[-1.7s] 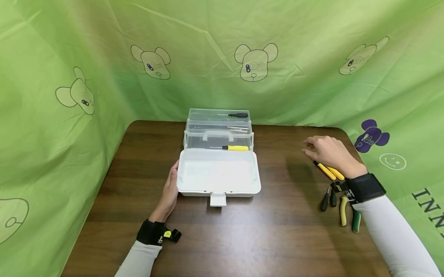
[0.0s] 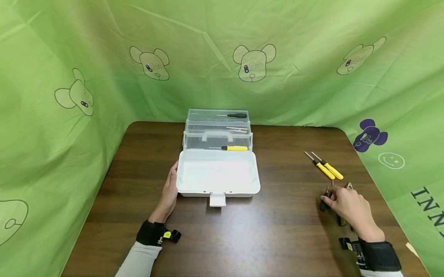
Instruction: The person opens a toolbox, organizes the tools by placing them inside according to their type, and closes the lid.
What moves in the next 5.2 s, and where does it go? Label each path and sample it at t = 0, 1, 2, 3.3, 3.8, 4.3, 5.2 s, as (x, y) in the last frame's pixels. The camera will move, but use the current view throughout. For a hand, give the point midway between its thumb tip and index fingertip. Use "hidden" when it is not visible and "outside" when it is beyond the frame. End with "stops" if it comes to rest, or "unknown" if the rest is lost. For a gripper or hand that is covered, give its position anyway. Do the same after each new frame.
small black screwdriver: (325, 199) (323, 198) (311, 196) (292, 174) (287, 155) (277, 141) (261, 120)
right hand: (332, 200) (326, 199) (323, 206) (303, 179) (297, 159) (288, 144) (270, 122)

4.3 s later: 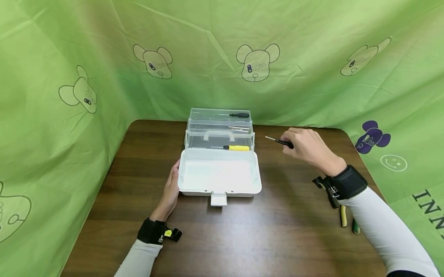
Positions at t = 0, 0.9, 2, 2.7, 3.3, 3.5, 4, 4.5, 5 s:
small black screwdriver: (280, 142) (264, 120) (241, 112) (235, 115) (234, 116) stops
right hand: (290, 144) (272, 122) (248, 114) (242, 116) (242, 117) (241, 117) (241, 117) (243, 116) (252, 116)

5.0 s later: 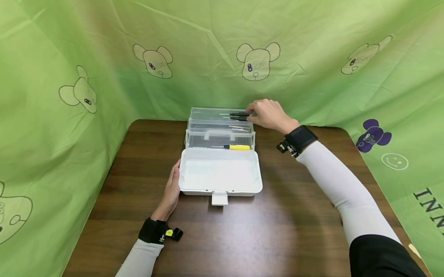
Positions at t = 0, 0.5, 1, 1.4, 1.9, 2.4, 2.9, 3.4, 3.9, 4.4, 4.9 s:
small black screwdriver: hidden (330, 192) (330, 192) (330, 192) (330, 192) (330, 192) (330, 192) (329, 190) (329, 190) (320, 188) (315, 188)
right hand: (252, 115) (265, 120) (281, 135) (295, 147) (310, 161) (329, 179) (337, 193) (337, 197) (336, 197) (331, 195) (327, 194)

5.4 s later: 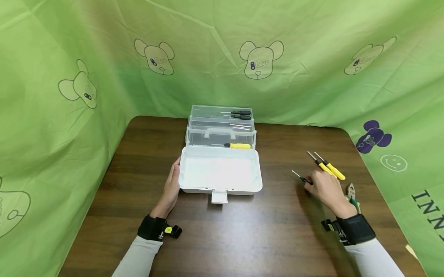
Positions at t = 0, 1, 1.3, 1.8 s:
small black screwdriver: (304, 179) (283, 135) (275, 125) (255, 114)
right hand: (316, 186) (294, 137) (289, 128) (269, 115)

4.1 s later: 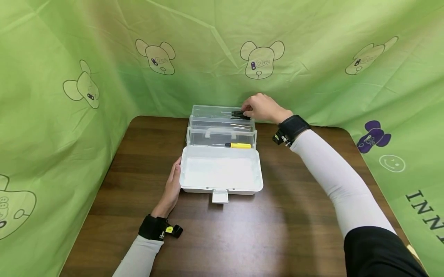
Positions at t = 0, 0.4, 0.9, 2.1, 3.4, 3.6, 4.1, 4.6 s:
right hand: (248, 112) (257, 109) (279, 115) (323, 150) (330, 169) (330, 169) (327, 168) (326, 169)

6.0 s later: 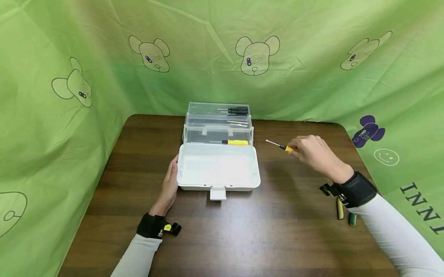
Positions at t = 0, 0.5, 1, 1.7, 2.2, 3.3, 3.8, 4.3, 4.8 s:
yellow-handled screwdriver: (288, 149) (268, 147) (246, 144) (232, 146) stops
right hand: (294, 151) (274, 149) (252, 147) (239, 149) (238, 148) (254, 141) (290, 139) (313, 142) (330, 153)

